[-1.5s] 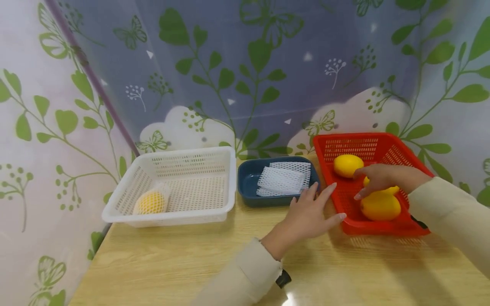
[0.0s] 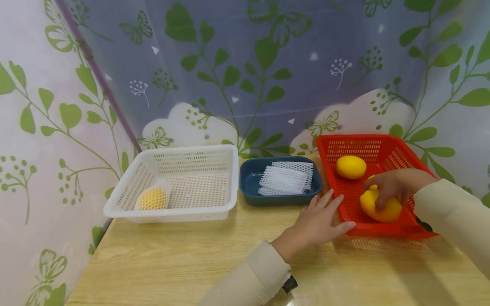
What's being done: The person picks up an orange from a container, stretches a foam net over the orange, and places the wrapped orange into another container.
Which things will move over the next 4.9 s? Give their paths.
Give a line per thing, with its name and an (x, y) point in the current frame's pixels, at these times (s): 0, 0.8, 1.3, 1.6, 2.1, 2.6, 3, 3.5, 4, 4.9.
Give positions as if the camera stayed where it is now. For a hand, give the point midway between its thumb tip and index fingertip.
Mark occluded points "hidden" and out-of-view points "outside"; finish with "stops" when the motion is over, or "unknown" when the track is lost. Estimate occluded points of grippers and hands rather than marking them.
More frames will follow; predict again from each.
yellow-orange fruit: (381, 205) (353, 175) (312, 189) (294, 195) (282, 200) (280, 208) (280, 219) (281, 230) stops
left hand: (344, 207) (320, 188) (295, 180) (284, 186) (279, 193) (278, 200) (278, 209) (282, 220) (283, 223) (284, 223)
right hand: (364, 199) (342, 175) (308, 187) (291, 194) (281, 198) (277, 205) (279, 202) (285, 187) (286, 183) (286, 180)

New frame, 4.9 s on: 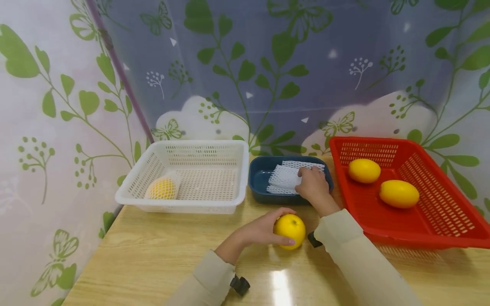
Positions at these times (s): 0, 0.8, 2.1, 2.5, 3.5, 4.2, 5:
white foam net sleeve: (289, 178) (285, 170) (291, 189) (290, 195) (296, 200) (298, 198) (292, 216)
left hand: (292, 223) (292, 222) (265, 172) (261, 175) (277, 194) (283, 200) (275, 216)
right hand: (296, 180) (296, 171) (300, 188) (308, 177) (294, 188) (293, 191) (302, 213)

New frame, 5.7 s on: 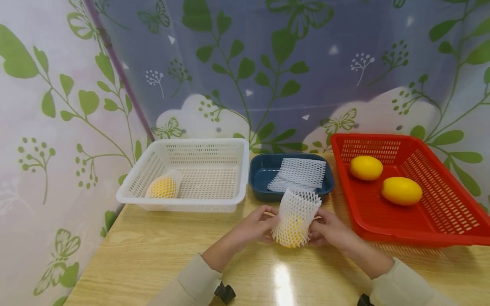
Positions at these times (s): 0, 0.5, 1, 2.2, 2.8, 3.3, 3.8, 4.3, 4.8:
yellow-orange fruit: (291, 231) (290, 231) (290, 209) (287, 197) (284, 195) (292, 192) (284, 190) (286, 193) (290, 191)
white foam net sleeve: (296, 218) (295, 220) (291, 190) (291, 181) (288, 181) (293, 183) (285, 183) (287, 186) (290, 187)
left hand: (277, 213) (279, 212) (276, 192) (271, 183) (269, 182) (270, 183) (266, 179) (268, 182) (270, 182)
right hand: (302, 216) (298, 211) (297, 193) (295, 182) (294, 179) (298, 176) (294, 181) (297, 178) (298, 178)

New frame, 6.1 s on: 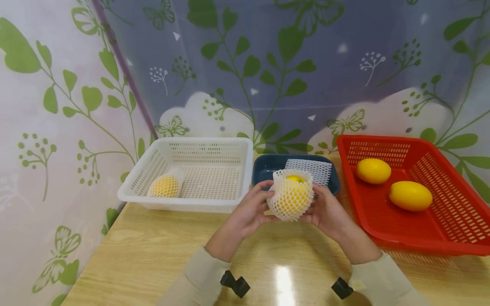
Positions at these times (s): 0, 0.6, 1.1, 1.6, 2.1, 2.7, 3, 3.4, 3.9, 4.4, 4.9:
yellow-orange fruit: (292, 196) (291, 191) (286, 192) (285, 193) (286, 201) (292, 198) (291, 200) (292, 206) (295, 212) (297, 208) (292, 212)
white foam net sleeve: (292, 195) (292, 193) (287, 196) (285, 196) (285, 202) (291, 200) (290, 201) (292, 206) (295, 212) (297, 208) (292, 212)
left hand: (274, 186) (273, 180) (276, 184) (275, 183) (277, 187) (278, 187) (277, 189) (282, 193) (285, 198) (282, 196) (284, 201)
right hand: (301, 181) (303, 184) (297, 185) (298, 182) (292, 189) (299, 188) (298, 190) (298, 198) (301, 203) (303, 196) (297, 200)

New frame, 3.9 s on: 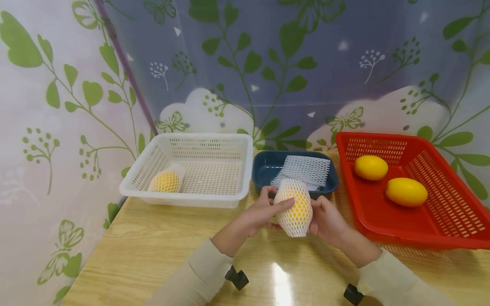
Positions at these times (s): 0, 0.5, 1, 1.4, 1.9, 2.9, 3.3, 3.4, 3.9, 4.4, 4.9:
yellow-orange fruit: (294, 207) (295, 204) (291, 208) (290, 202) (261, 171) (176, 144) (182, 148) (185, 150) (194, 171) stops
white foam net sleeve: (294, 207) (295, 204) (291, 208) (289, 202) (261, 172) (174, 141) (182, 145) (185, 148) (195, 170) stops
left hand: (284, 194) (282, 192) (283, 196) (281, 189) (255, 163) (175, 138) (183, 144) (188, 146) (199, 163) stops
right hand: (299, 199) (302, 192) (296, 195) (301, 190) (290, 176) (237, 175) (238, 179) stops

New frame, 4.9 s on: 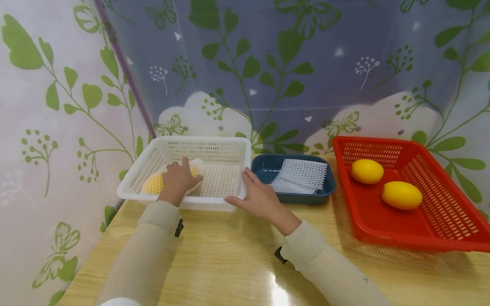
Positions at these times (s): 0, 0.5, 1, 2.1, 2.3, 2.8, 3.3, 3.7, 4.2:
left hand: (196, 166) (196, 162) (196, 159) (253, 157) (270, 161) (327, 185) (356, 200) (358, 208) (357, 210)
right hand: (236, 182) (236, 182) (236, 183) (288, 165) (305, 160) (357, 145) unknown

